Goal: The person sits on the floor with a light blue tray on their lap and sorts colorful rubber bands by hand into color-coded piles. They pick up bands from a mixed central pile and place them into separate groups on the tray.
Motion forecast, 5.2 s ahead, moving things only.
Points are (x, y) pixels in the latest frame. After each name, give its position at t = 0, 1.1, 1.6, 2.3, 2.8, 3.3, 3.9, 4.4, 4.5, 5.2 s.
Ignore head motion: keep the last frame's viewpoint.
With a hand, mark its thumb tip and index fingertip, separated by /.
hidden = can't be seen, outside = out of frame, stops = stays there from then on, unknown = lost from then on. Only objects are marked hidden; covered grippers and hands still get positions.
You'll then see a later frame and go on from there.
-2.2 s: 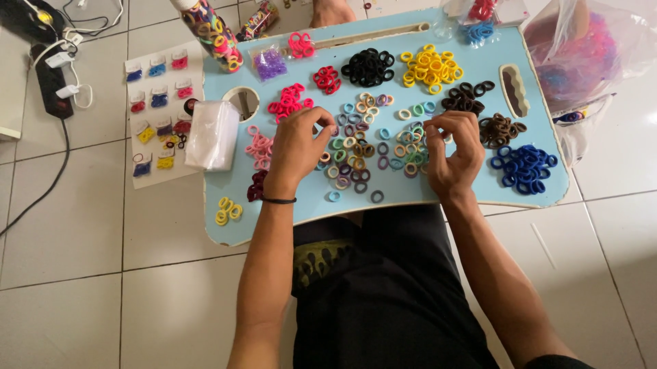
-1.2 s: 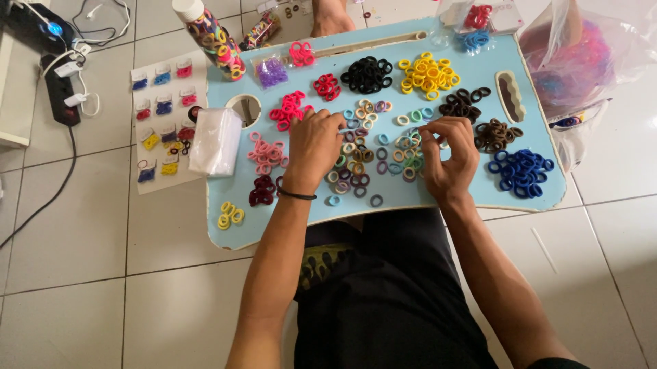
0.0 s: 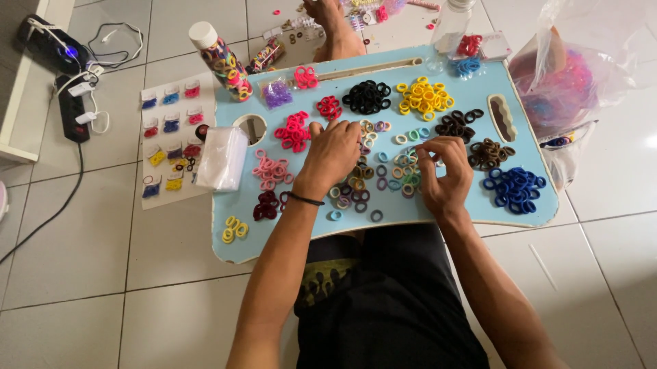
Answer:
maroon rubber band: hidden (313, 170) (274, 222) hidden hidden hidden hidden hidden hidden (285, 202)
purple rubber bands: hidden (328, 158) (328, 158) (327, 159) (327, 158) (331, 153) (341, 154) (346, 150) (349, 150) (383, 129)
left hand: (355, 147)/(354, 144) (312, 176)/(316, 165) (275, 224)/(271, 221) (313, 164)/(316, 163) (320, 157)/(326, 153) (329, 154)/(335, 150) (339, 155)/(340, 150) (345, 151)/(349, 144) (347, 150)/(351, 144) (379, 130)/(376, 130)

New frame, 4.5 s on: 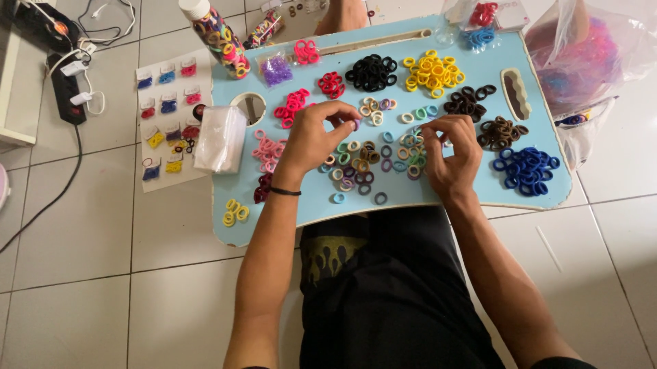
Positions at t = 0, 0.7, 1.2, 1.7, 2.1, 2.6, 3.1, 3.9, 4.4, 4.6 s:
purple rubber bands: (356, 124) (391, 102) (408, 97) (401, 112) stops
left hand: (353, 125)/(358, 118) (387, 104)/(383, 104) (402, 97)/(403, 96) (397, 102)/(399, 104) (368, 97)/(370, 100) (364, 100)/(361, 108) (390, 108)/(385, 111) (361, 125)/(354, 127) (361, 153)/(364, 149) (364, 147)/(365, 145)

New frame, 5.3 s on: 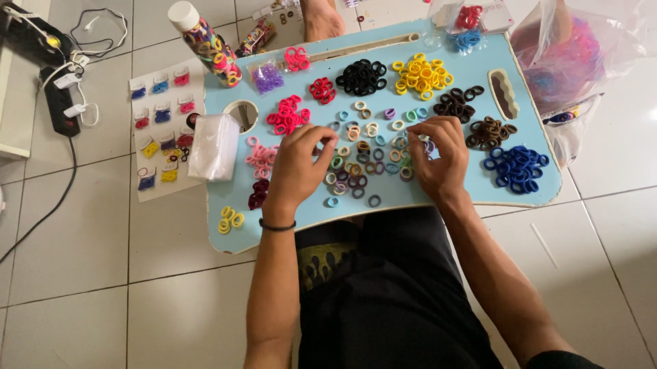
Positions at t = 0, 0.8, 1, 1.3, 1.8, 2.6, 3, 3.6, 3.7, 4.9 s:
dark plum rubber bands: (336, 147) (310, 148) stops
dark brown rubber band: hidden (371, 137) (377, 139) (376, 146) (378, 141) (467, 89) hidden hidden hidden hidden
left hand: (335, 143)/(339, 141) (312, 173)/(318, 168) stops
right hand: (412, 131)/(409, 129) (377, 140)/(381, 137) (381, 138)/(386, 136) (383, 144)/(375, 141) (384, 144)/(379, 135) (474, 88)/(473, 84) (453, 135)/(449, 137) (417, 120)/(410, 109) (431, 119)/(421, 108) (411, 151)/(411, 146)

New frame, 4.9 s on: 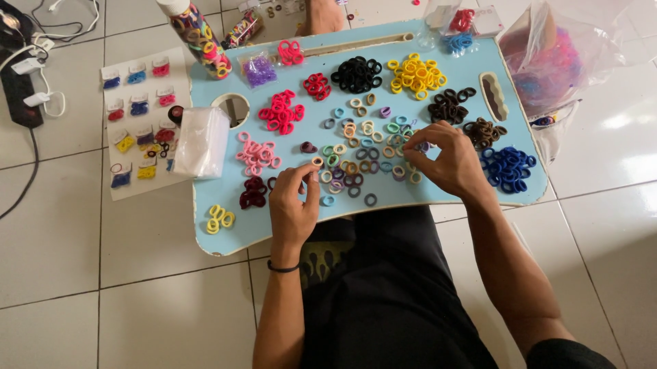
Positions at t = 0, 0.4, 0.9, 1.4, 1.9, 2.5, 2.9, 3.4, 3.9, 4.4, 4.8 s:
mint green rubber bands: hidden hidden (399, 148) (405, 140) (392, 127) (379, 124) (366, 119) (318, 117) (313, 118) (321, 114) (321, 114)
mint green rubber band: (327, 151) (327, 151) (327, 151) (327, 151) (327, 151) hidden hidden hidden (288, 117) (314, 110) (319, 114)
left hand: (311, 174)/(318, 169) (312, 174)/(319, 169) (310, 173)/(317, 169) (310, 174)/(317, 170) (309, 175)/(316, 169) (335, 156)/(334, 151) (330, 148)/(325, 149) (335, 151)/(328, 139) (285, 118)/(285, 116) (306, 109)/(308, 108) (308, 114)/(313, 110)
right hand: (407, 152)/(407, 147) (405, 148)/(406, 144) (397, 149)/(399, 146) (413, 143)/(406, 129) (396, 129)/(389, 125) (386, 126)/(377, 118) (370, 121)/(362, 112) (320, 115)/(313, 110) (313, 121)/(308, 112) (334, 97)/(321, 93) (379, 93)/(369, 83)

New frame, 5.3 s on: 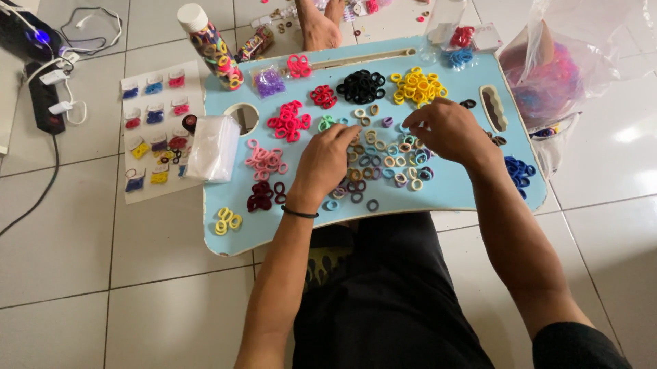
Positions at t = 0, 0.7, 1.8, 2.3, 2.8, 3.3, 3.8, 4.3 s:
left hand: (341, 144)/(360, 128) (293, 144)/(300, 126) (298, 159)/(303, 145) stops
right hand: (415, 131)/(406, 126) (330, 121)/(330, 116) (424, 160)/(421, 151) (413, 151)/(413, 145) (380, 166)/(376, 161) (363, 168)/(364, 165) (363, 168)/(365, 164) (396, 187)/(396, 156)

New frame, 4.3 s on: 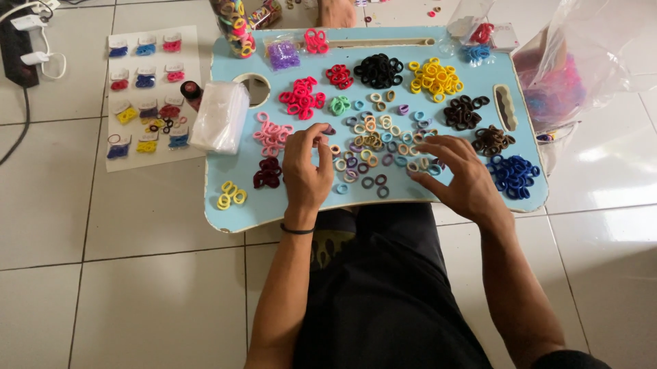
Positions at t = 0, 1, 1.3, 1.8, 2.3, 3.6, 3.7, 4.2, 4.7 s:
pile of mixed-color rubber bands: (381, 146) (387, 149) (391, 159) (394, 156) (397, 153) (401, 159) (399, 159) (406, 153) (417, 158)
left hand: (320, 142)/(328, 129) (391, 195)/(374, 140) (391, 194)/(375, 139) (391, 193)/(379, 141) (415, 168)/(397, 118) (380, 201)/(376, 198) (382, 184)/(377, 184) (410, 163)/(382, 130) (424, 146)/(401, 118)
right hand: (411, 179)/(416, 147) (368, 155)/(364, 117) (365, 144)/(356, 121) (396, 151)/(387, 118) (384, 198)/(393, 122) (389, 181)/(385, 122) (393, 172)/(387, 123) (411, 145)/(390, 123) (444, 143)/(429, 121)

